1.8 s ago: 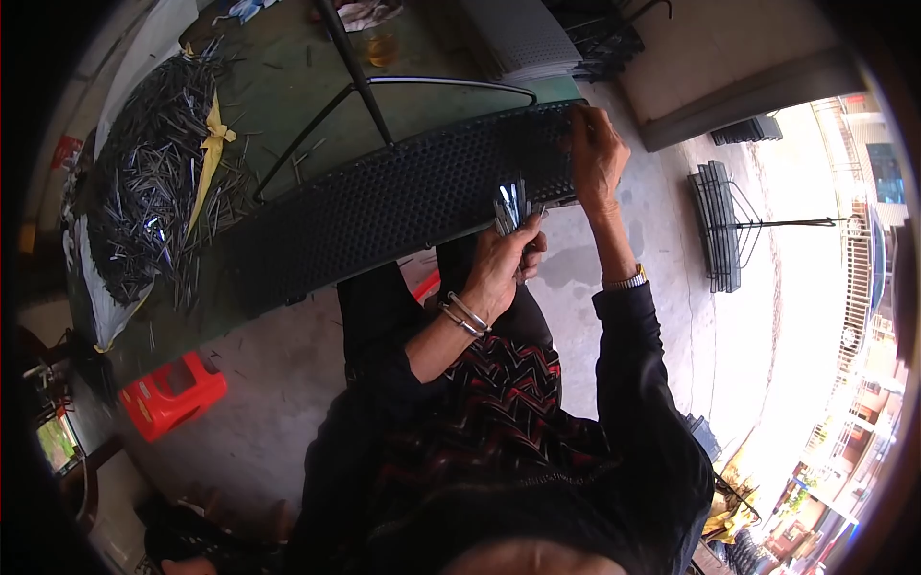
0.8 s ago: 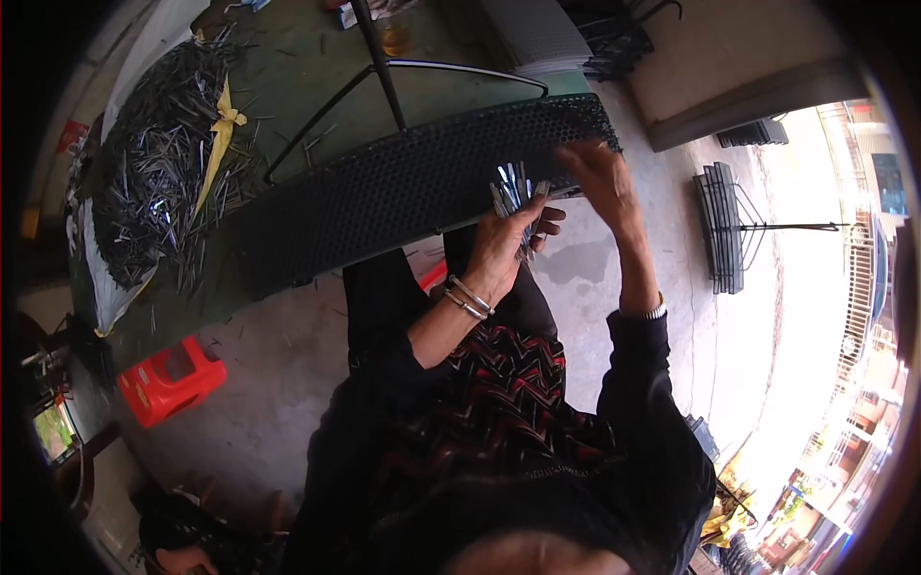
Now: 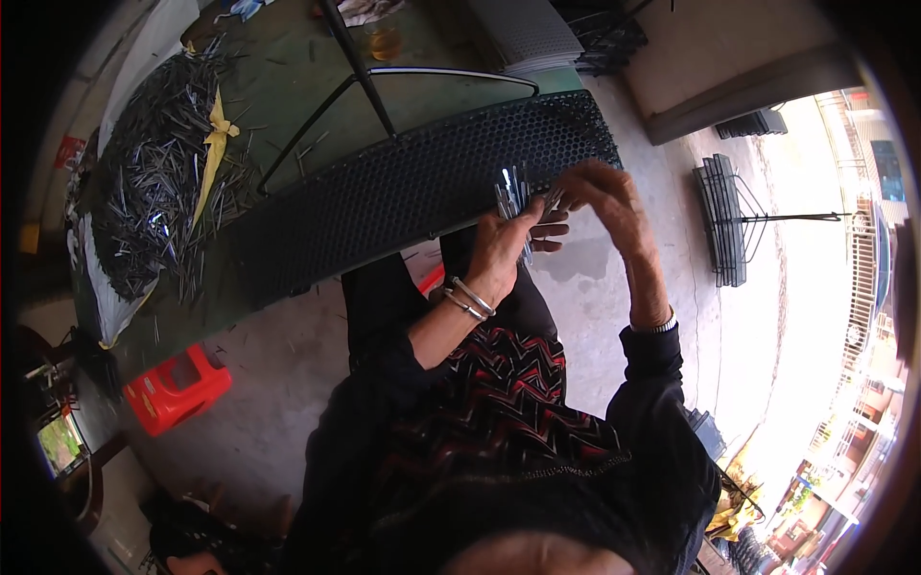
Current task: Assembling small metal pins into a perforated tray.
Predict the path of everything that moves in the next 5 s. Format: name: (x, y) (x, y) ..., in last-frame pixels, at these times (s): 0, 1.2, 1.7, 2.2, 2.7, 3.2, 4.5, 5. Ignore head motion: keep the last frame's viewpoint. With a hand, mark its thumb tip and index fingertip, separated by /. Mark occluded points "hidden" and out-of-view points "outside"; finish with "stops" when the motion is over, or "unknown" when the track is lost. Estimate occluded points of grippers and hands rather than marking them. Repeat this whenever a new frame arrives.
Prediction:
bundle of thin metal pins: (514, 197) (511, 209) (517, 208) (515, 201) (511, 207) (514, 212) (515, 218) (518, 225)
left hand: (541, 198)/(551, 202) (535, 206)/(542, 211) (539, 205)/(549, 213) (541, 205)/(545, 209) (538, 207)/(543, 208) (543, 215)/(548, 216) (539, 216)/(548, 229) (548, 221)/(554, 230)
right hand: (567, 184)/(560, 187) (592, 111)/(592, 107) (581, 111)/(578, 104) (579, 123)/(584, 113) (552, 192)/(551, 197) (582, 178)/(577, 181) (597, 127)/(594, 120) (562, 188)/(556, 186)

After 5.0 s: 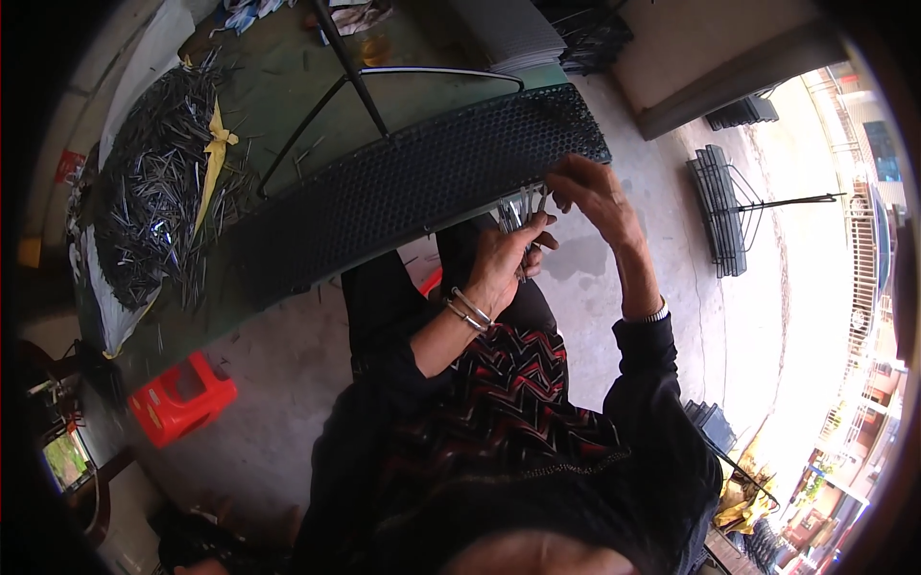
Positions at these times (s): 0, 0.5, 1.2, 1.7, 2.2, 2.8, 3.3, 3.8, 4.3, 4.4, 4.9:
left hand: (542, 211)/(549, 221) (523, 208)/(531, 211) (546, 204)/(550, 206) (535, 202)/(544, 208) (551, 212)/(555, 220) (535, 201)/(543, 210) (552, 202)/(558, 208) (561, 217)/(563, 225) (534, 208)/(540, 211) (538, 208)/(546, 212) (555, 207)/(562, 212)
right hand: (554, 179)/(549, 178) (611, 124)/(613, 120) (561, 189)/(554, 189) (597, 131)/(599, 126) (575, 183)/(569, 180) (607, 129)/(610, 124) (593, 134)/(593, 125) (563, 191)/(559, 191) (616, 135)/(621, 129) (614, 133)/(618, 128) (598, 137)/(599, 127)

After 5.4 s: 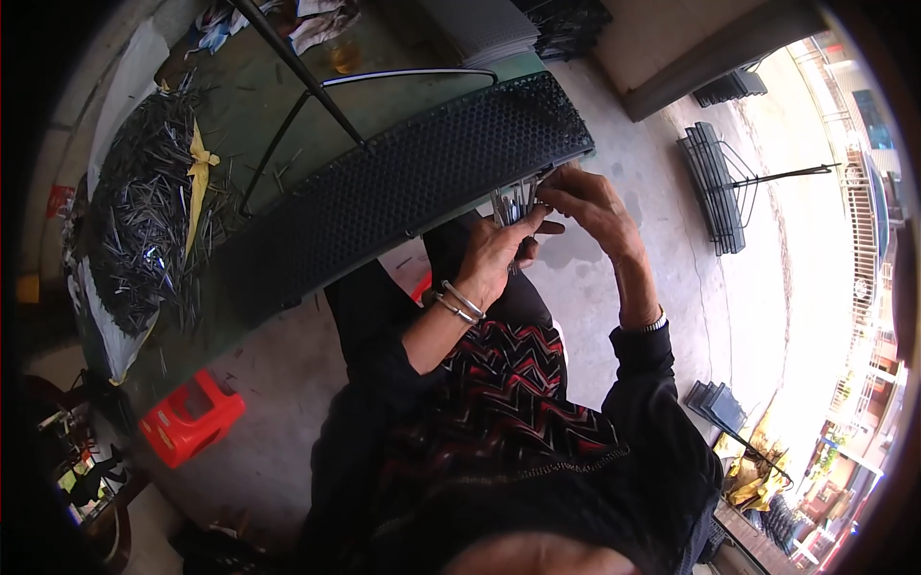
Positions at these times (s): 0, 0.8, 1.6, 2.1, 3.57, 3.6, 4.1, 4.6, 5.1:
bundle of thin metal pins: (514, 207) (486, 204) (491, 205) (483, 203) (480, 203) stops
left hand: (544, 206)/(544, 212) (506, 197)/(516, 202) (522, 199)/(529, 203) (509, 194)/(515, 200) (499, 198)/(509, 200) (500, 199)/(510, 200) (502, 197)/(516, 203) (507, 194)/(517, 200) (508, 191)/(513, 199)
right hand: (548, 195)/(544, 193) (601, 130)/(599, 125) (533, 176)/(529, 171) (530, 173)/(524, 173) (545, 94)/(547, 91) (543, 90)/(546, 87) (520, 93)/(520, 83) (509, 178)/(510, 181) (532, 140)/(528, 142)

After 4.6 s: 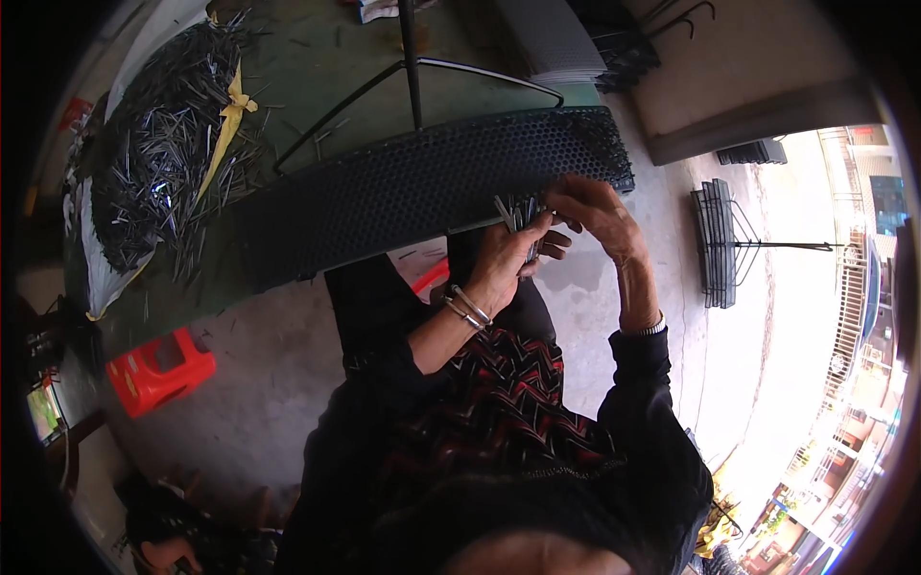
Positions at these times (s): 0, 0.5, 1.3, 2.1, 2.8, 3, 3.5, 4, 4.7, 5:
right hand: (554, 199)/(552, 201) (584, 169)/(578, 169) (599, 131)/(598, 125) (557, 212)/(556, 214) (616, 139)/(618, 137) (614, 136)/(617, 135) (596, 148)/(596, 136) (560, 209)/(555, 210) (625, 148)/(626, 145) (624, 146)/(628, 145)

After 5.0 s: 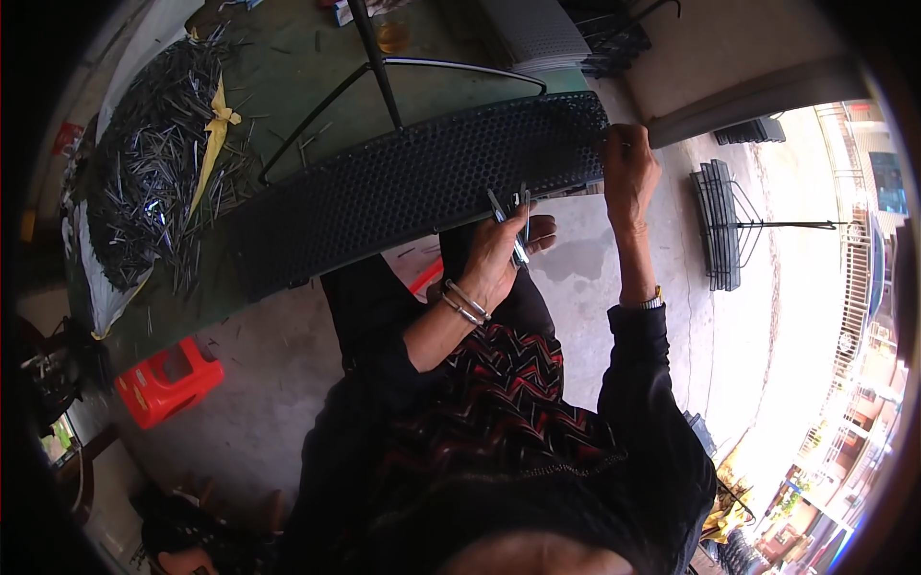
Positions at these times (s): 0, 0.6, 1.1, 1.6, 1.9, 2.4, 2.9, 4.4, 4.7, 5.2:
bundle of thin metal pins: (508, 213) (510, 214) (512, 212) (519, 221) (526, 224) (516, 216) (516, 217) (507, 214) (508, 214) (515, 215)
left hand: (527, 205)/(539, 209) (530, 207)/(541, 210) (532, 206)/(540, 213) (545, 221)/(549, 223) (552, 226)/(555, 231) (541, 212)/(550, 212) (537, 206)/(553, 214) (531, 208)/(540, 217) (534, 210)/(542, 218) (545, 214)/(550, 221)
right hand: (615, 132)/(619, 131) (605, 136)/(607, 133) (566, 178)/(563, 170) (564, 205)/(558, 205) (568, 209)/(561, 207) (630, 155)/(630, 151) (627, 151)/(631, 146) (622, 143)/(622, 139) (611, 150)/(610, 142) (581, 188)/(583, 177)

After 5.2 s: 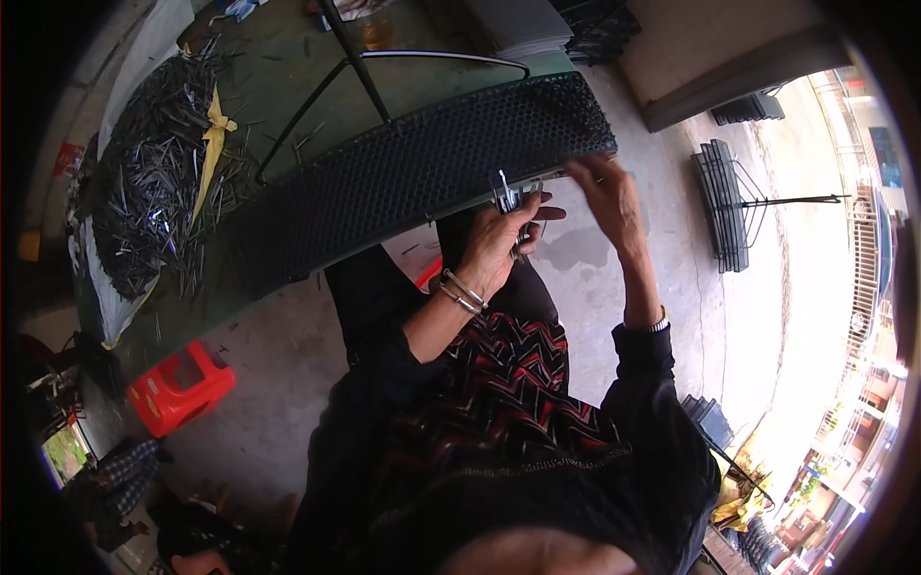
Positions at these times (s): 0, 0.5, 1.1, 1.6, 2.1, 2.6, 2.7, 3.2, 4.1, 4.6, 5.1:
left hand: (538, 195)/(544, 202) (544, 195)/(554, 211) (515, 191)/(528, 201) (518, 191)/(528, 197) (517, 191)/(528, 196) (528, 197)/(539, 199) (530, 198)/(539, 198) (541, 209)/(548, 206) (516, 191)/(532, 195) stops
right hand: (573, 168)/(575, 157) (584, 181)/(577, 180) (629, 137)/(626, 132) (611, 138)/(609, 130) (606, 142)/(603, 134) (599, 136)/(601, 127) (594, 142)/(598, 130) (554, 182)/(546, 182) (574, 91)/(576, 87) (561, 81)/(563, 77) (543, 86)/(543, 76)

